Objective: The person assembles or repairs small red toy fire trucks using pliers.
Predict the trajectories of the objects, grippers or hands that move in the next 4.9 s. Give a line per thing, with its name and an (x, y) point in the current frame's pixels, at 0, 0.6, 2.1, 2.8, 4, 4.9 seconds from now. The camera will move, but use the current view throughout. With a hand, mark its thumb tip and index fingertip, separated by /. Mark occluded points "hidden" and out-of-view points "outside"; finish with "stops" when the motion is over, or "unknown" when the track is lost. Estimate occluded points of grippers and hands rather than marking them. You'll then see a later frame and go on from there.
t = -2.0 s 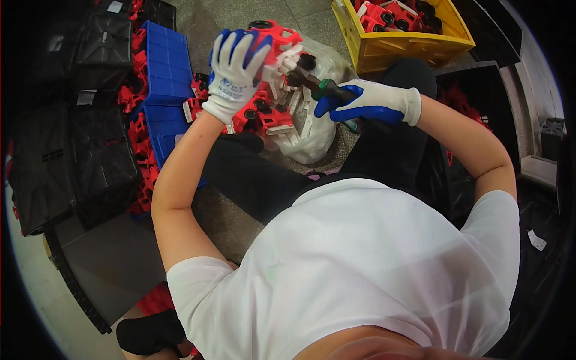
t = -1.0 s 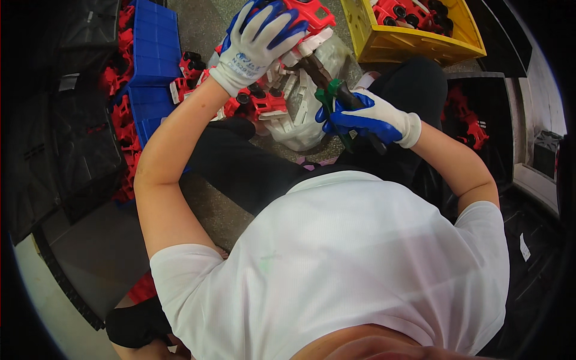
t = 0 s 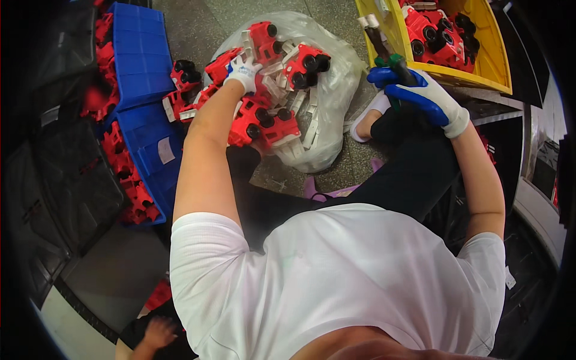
green-handled pliers: (390, 62) (337, 118) (356, 127) (348, 131) (350, 131) (356, 112)
red toy fire truck: (257, 88) (271, 129) (300, 136) (261, 73) (298, 45) (300, 21)
left hand: (250, 90)/(258, 63) (266, 142)/(268, 107) (305, 167)/(301, 143) (264, 122)/(269, 92) (291, 83)/(318, 66) (282, 49)/(279, 25)
right hand: (392, 89)/(378, 79) (353, 139)/(343, 116) (369, 141)/(359, 125) (355, 154)/(340, 146) (355, 159)/(343, 148) (355, 145)/(353, 124)

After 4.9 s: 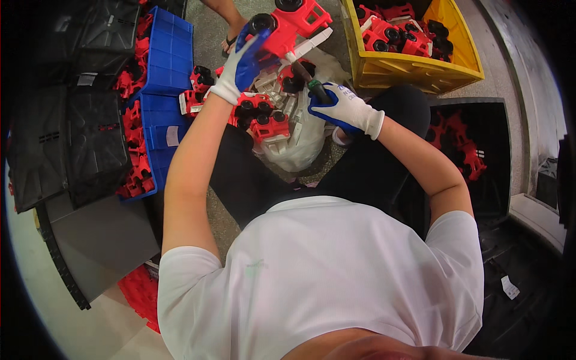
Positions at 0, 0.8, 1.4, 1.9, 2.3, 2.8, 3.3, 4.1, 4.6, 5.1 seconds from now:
green-handled pliers: (314, 86) (314, 92) (344, 53) (354, 31) (324, 28) (352, 26) (323, 35) (322, 110) (323, 104) (334, 109)
red toy fire truck: (288, 29) (290, 33) (376, 14) (384, 36) stops
red toy fire truck: (295, 79) (295, 79) (295, 79) (306, 79) (314, 79) (301, 31) (317, 91) (253, 115) (267, 115) (265, 115)
left hand: (258, 36)/(263, 25) (268, 31)/(269, 25) (257, 28)/(253, 22) (293, 68)/(301, 79) (301, 76)/(296, 77) (293, 63)/(277, 40) (301, 100)/(312, 89) (244, 105)/(240, 85) (255, 100)/(257, 92) (266, 104)/(254, 77)
right hand: (311, 111)/(315, 99) (312, 115)/(312, 110) (336, 60)/(334, 60) (353, 40)/(341, 42) (316, 38)/(317, 44) (335, 34)/(326, 31) (318, 55)/(305, 53) (334, 136)/(329, 107) (330, 132)/(325, 109) (345, 135)/(340, 112)

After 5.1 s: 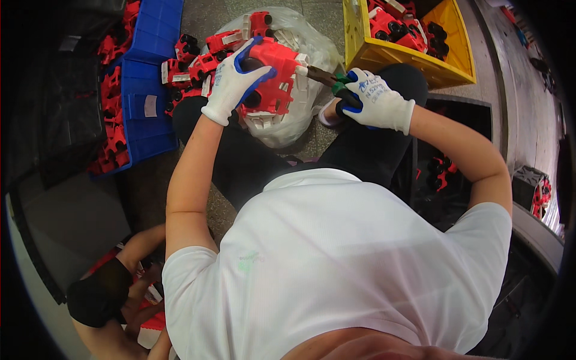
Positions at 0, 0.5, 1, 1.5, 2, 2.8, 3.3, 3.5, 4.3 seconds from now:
green-handled pliers: (338, 84) (340, 84) (349, 85) (350, 89) (341, 87) (347, 96) (346, 101) (348, 100) (353, 27)
red toy fire truck: (271, 79) (267, 87) (277, 86) (283, 83) (280, 90) (274, 39) (290, 44) (296, 44) (415, 42)
left hand: (273, 68)/(262, 42) (266, 74)/(257, 50) (277, 73)/(265, 48) (283, 81)/(270, 49) (255, 63)/(281, 74) (263, 59)/(245, 22) (277, 62)/(261, 22) (287, 60)/(267, 21) (223, 84)/(221, 87)
right hand: (347, 110)/(343, 88) (355, 113)/(347, 86) (362, 110)/(356, 84) (360, 111)/(354, 95) (364, 92)/(352, 81) (357, 130)/(346, 99) (354, 130)/(346, 106) (352, 125)/(348, 104) (362, 34)/(342, 35)

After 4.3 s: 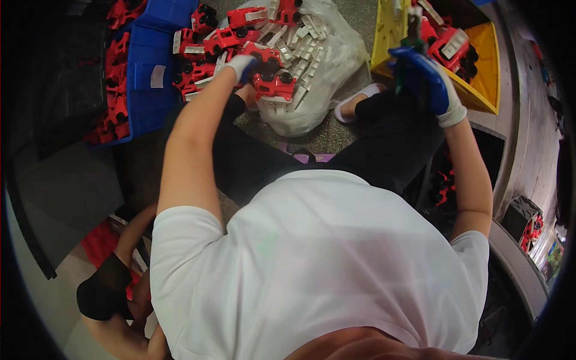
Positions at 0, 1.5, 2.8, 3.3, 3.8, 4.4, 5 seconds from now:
green-handled pliers: (412, 45) (362, 97) (375, 106) (368, 98) (411, 57) (386, 89) (444, 38)
red toy fire truck: (262, 59) (295, 99) (327, 22) (337, 24) (408, 11) (386, 25) (441, 26)
left hand: (257, 61)/(253, 64) (298, 94)/(316, 62) (308, 54)/(336, 47) (325, 47)/(324, 9) (308, 31)/(307, 18) (340, 11)/(348, 4) (296, 21)/(294, 19)
right hand: (419, 56)/(399, 49) (371, 122)/(368, 101) (374, 138)/(361, 129) (367, 116)/(359, 114) (405, 70)/(405, 66) (374, 107)/(378, 92) (450, 36)/(441, 28)

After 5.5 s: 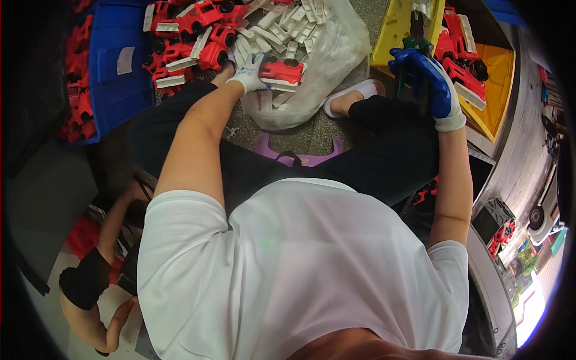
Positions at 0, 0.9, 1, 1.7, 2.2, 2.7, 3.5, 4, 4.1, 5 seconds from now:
green-handled pliers: (416, 45) (502, 117) (499, 124) (503, 106) (474, 70) (457, 54) (471, 57) (500, 74) (507, 97) (402, 56)
red toy fire truck: (281, 73) (286, 42) (293, 39) (351, 16) outside outside outside (351, 4) (371, 23) (329, 59)
red toy fire truck: hidden hidden hidden (499, 77) (490, 48) (499, 47) (499, 47) hidden hidden hidden
left hand: (265, 85)/(265, 53) (284, 53)/(280, 38) (284, 47)/(281, 34) (310, 22)/(312, 2) (284, 15)/outside (277, 19)/(275, 0) outside outside/(345, 1) (346, 11)/(359, 11) (306, 29)/(319, 22)
right hand: (421, 58)/(401, 56) (493, 136)/(495, 135) (494, 143)/(498, 143) (500, 101)/(495, 105) (471, 65)/(474, 70) (453, 45)/(447, 49) (464, 56)/(460, 62) (495, 80)/(484, 70) (504, 113)/(490, 90) (389, 67)/(381, 58)

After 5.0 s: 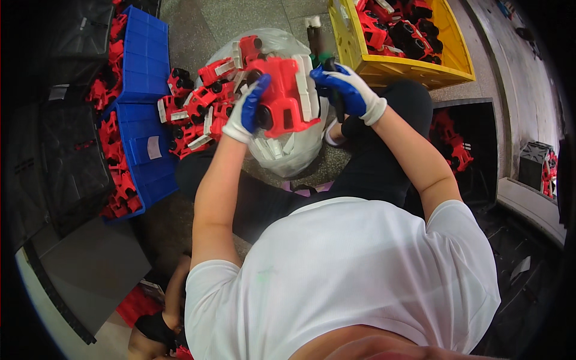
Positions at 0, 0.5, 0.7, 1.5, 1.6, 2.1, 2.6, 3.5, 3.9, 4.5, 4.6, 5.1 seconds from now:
green-handled pliers: (322, 61) (356, 111) (355, 111) (364, 95) (376, 88) (366, 89) (369, 111) (401, 52) (346, 58) (326, 64) (326, 71) (343, 103)
red toy fire truck: (284, 94) (277, 106) (285, 111) (287, 79) (295, 73) (294, 76) (292, 57) (404, 4) (401, 16) stops
red toy fire truck: (248, 49) (248, 49) (248, 49) (248, 49) (248, 49) (248, 49) (248, 49) (248, 49) (260, 48) (265, 41) (268, 38) (268, 43)
left hand: (261, 82)/(269, 74) (257, 90)/(263, 77) (268, 96)/(275, 81) (219, 76)/(236, 54) (229, 76)/(256, 60) (248, 68)/(276, 63) (252, 79)/(257, 50) (265, 65)/(274, 65) (265, 59)/(250, 60) (256, 64)/(258, 37) (255, 62)/(267, 36) (253, 67)/(271, 46)
right hand: (317, 74)/(312, 72) (359, 136)/(360, 118) (359, 138)/(362, 111) (369, 121)/(369, 102) (386, 104)/(386, 88) (382, 92)/(375, 84) (375, 140)/(367, 113) (403, 52)/(389, 57) (347, 64)/(343, 74) (324, 80)/(319, 81) (326, 86)/(320, 91) (346, 126)/(329, 121)

